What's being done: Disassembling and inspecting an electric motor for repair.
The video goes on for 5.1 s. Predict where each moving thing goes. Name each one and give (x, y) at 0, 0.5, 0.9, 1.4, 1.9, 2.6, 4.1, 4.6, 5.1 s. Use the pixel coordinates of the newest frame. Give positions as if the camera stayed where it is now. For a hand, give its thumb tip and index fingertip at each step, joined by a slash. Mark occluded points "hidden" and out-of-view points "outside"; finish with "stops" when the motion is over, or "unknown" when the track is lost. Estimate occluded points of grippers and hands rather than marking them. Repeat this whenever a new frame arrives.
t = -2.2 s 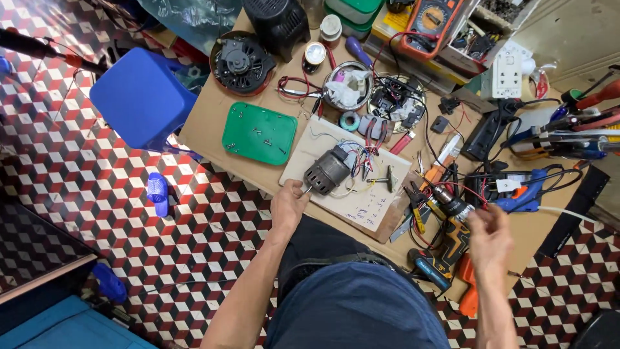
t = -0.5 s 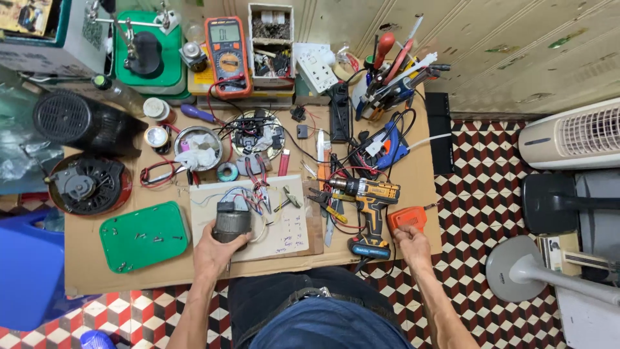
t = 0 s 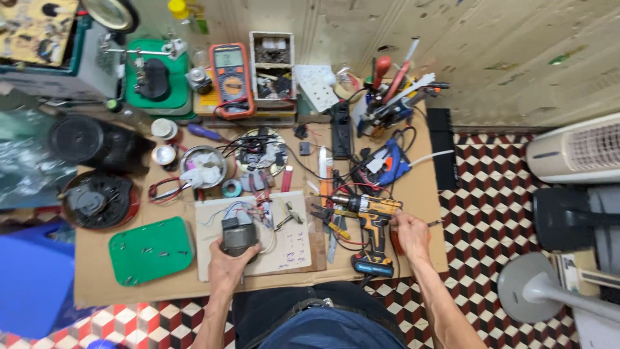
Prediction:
grey metal electric motor with wires: (239, 236) (237, 238) (240, 232) (237, 235) (226, 237) (242, 242) (240, 237) (244, 237) (253, 231)
blue-handled combination pliers: hidden hidden hidden hidden hidden hidden (379, 96) (366, 88) (383, 185)
left hand: (258, 247)/(221, 240) (258, 249)/(222, 238) (260, 244)/(224, 233) (257, 244)/(223, 233) (246, 247)/(213, 237) (256, 236)/(231, 230) (254, 230)/(233, 229) (258, 228)/(241, 225) (257, 216)/(258, 219)
right hand: (396, 212)/(390, 220) (386, 220)/(391, 211) (336, 227)/(339, 209) (335, 230)/(338, 210) (391, 146)/(392, 136) (328, 243)/(333, 231) (364, 98)/(368, 103) (371, 83)/(374, 81) (422, 173)/(396, 172)

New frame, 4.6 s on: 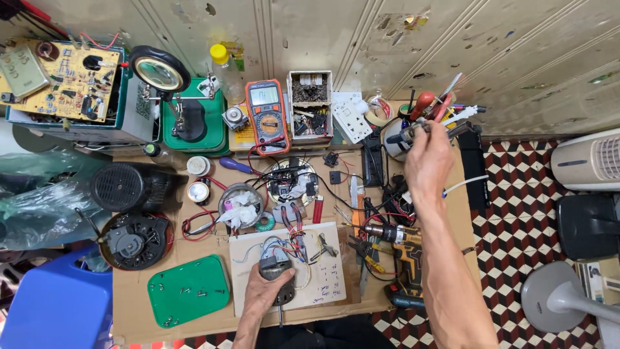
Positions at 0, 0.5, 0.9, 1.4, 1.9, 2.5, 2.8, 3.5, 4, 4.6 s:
grey metal electric motor with wires: (277, 277) (288, 275) (282, 273) (269, 313) (263, 327) (288, 299) (284, 299) (288, 293) (294, 293) (271, 299)
blue-handled combination pliers: (415, 134) (449, 265) outside outside outside outside outside outside outside outside
left hand: (292, 270)/(272, 262) (294, 262)/(291, 259) (273, 260)/(289, 255) (240, 298)/(289, 283) (233, 315)/(287, 294) (267, 295)/(288, 275) (265, 294)/(284, 271) (271, 290)/(280, 275) (278, 287)/(287, 272) (252, 288)/(273, 270)
right hand: (422, 130)/(425, 126) (500, 260)/(465, 253) (381, 341)/(383, 299) outside outside outside outside outside outside/(315, 347) outside

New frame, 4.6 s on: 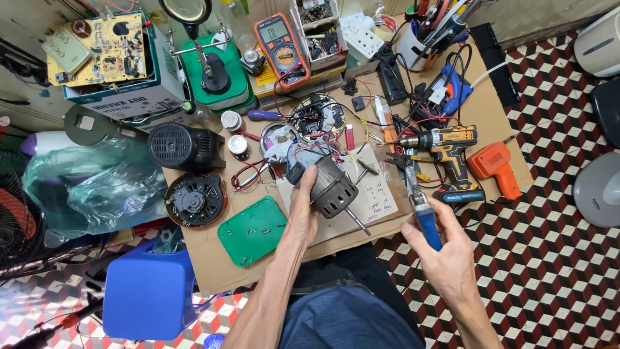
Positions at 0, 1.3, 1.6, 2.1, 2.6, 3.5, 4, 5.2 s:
grey metal electric motor with wires: (328, 186) (338, 194) (336, 196) (336, 195) (332, 196) (366, 183) (361, 171) (378, 181)
blue-handled combination pliers: (422, 208) (344, 254) (339, 252) (340, 249) (324, 251) (406, 223) (414, 211) hidden
left hand: (310, 171)/(323, 168) (307, 178)/(340, 174) (311, 179)/(342, 175) (307, 170)/(345, 174) (298, 171)/(337, 173) (345, 191)/(357, 168) (375, 192)/(350, 156) (380, 231)/(349, 165)
right hand: (405, 227)/(420, 200) (357, 268)/(356, 232) (356, 271)/(351, 233) (354, 267)/(353, 231) (350, 272)/(339, 233) (391, 240)/(390, 221) (399, 222)/(399, 180) (396, 185)/(385, 168)

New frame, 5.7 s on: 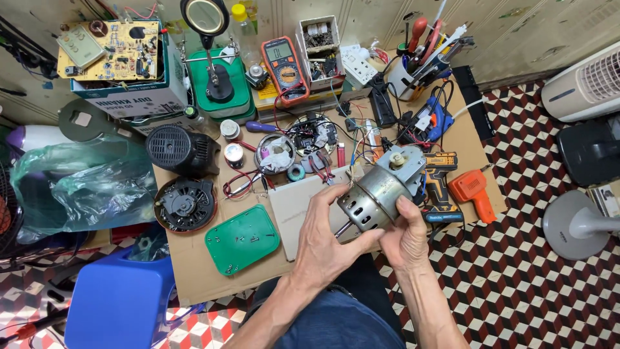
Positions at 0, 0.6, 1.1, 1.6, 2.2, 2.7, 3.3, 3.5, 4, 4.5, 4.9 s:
grey metal electric motor with wires: (379, 194) (371, 197) (374, 197) (383, 201) (386, 202) (389, 202) (408, 207) (406, 209) (410, 219) (418, 230) (422, 241)
left hand: (380, 236)/(346, 186) (359, 216)/(341, 195) (371, 222)/(345, 196) (383, 243)/(351, 190) (388, 246)/(358, 189) (386, 251)/(362, 188) (343, 223)/(348, 214) (364, 237)/(363, 217) (367, 248)/(366, 239) (375, 260)/(375, 248) (380, 270)/(383, 256)
right hand: (402, 200)/(389, 184) (391, 200)/(378, 186) (396, 200)/(381, 183) (413, 197)/(389, 184) (419, 195)/(395, 183) (423, 194)/(396, 184) (441, 199)/(383, 190) (442, 203)/(381, 192) (446, 205)/(382, 196) (458, 219)/(392, 204) (461, 227)/(383, 205)

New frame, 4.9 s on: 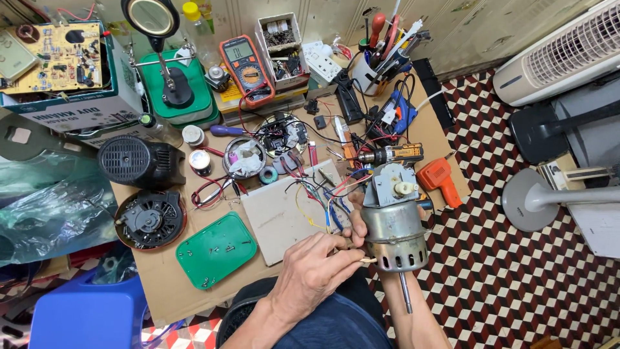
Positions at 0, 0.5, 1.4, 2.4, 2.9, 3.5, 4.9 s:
grey metal electric motor with wires: (394, 231) (405, 228) (388, 214) (397, 228) (382, 215) (362, 210) (287, 202)
left hand: (357, 267)/(358, 253) (374, 268)/(372, 253) (365, 261)/(354, 222) (382, 272)/(396, 241) (377, 257)/(343, 211) (370, 242)/(340, 202) (300, 220)/(271, 203)
right hand: (429, 212)/(354, 200) (386, 210)/(357, 190) (420, 200)/(367, 186) (410, 202)/(361, 188) (416, 206)/(366, 185) (384, 208)/(352, 186) (366, 226)/(370, 215)

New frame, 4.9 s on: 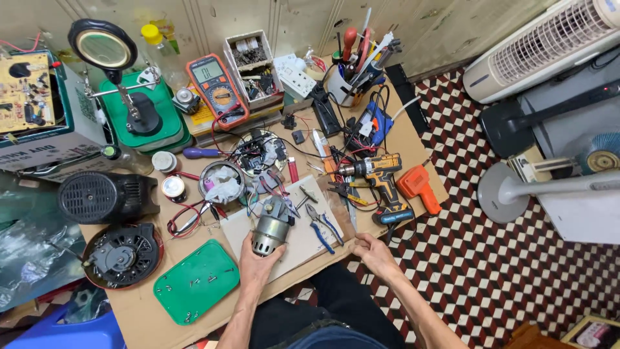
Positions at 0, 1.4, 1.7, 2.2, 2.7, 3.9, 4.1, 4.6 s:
orange-handled knife: (324, 153) (331, 145) (322, 154) (324, 147) (347, 210) (293, 239) stops
left hand: (285, 249)/(254, 232) (293, 241)/(256, 232) stops
right hand: (352, 249)/(356, 236) (327, 161)/(336, 159) (329, 167)/(332, 157) (338, 157)/(339, 155) (362, 207)/(355, 209) (305, 240)/(286, 232) (309, 241)/(287, 230) (299, 242)/(293, 235)

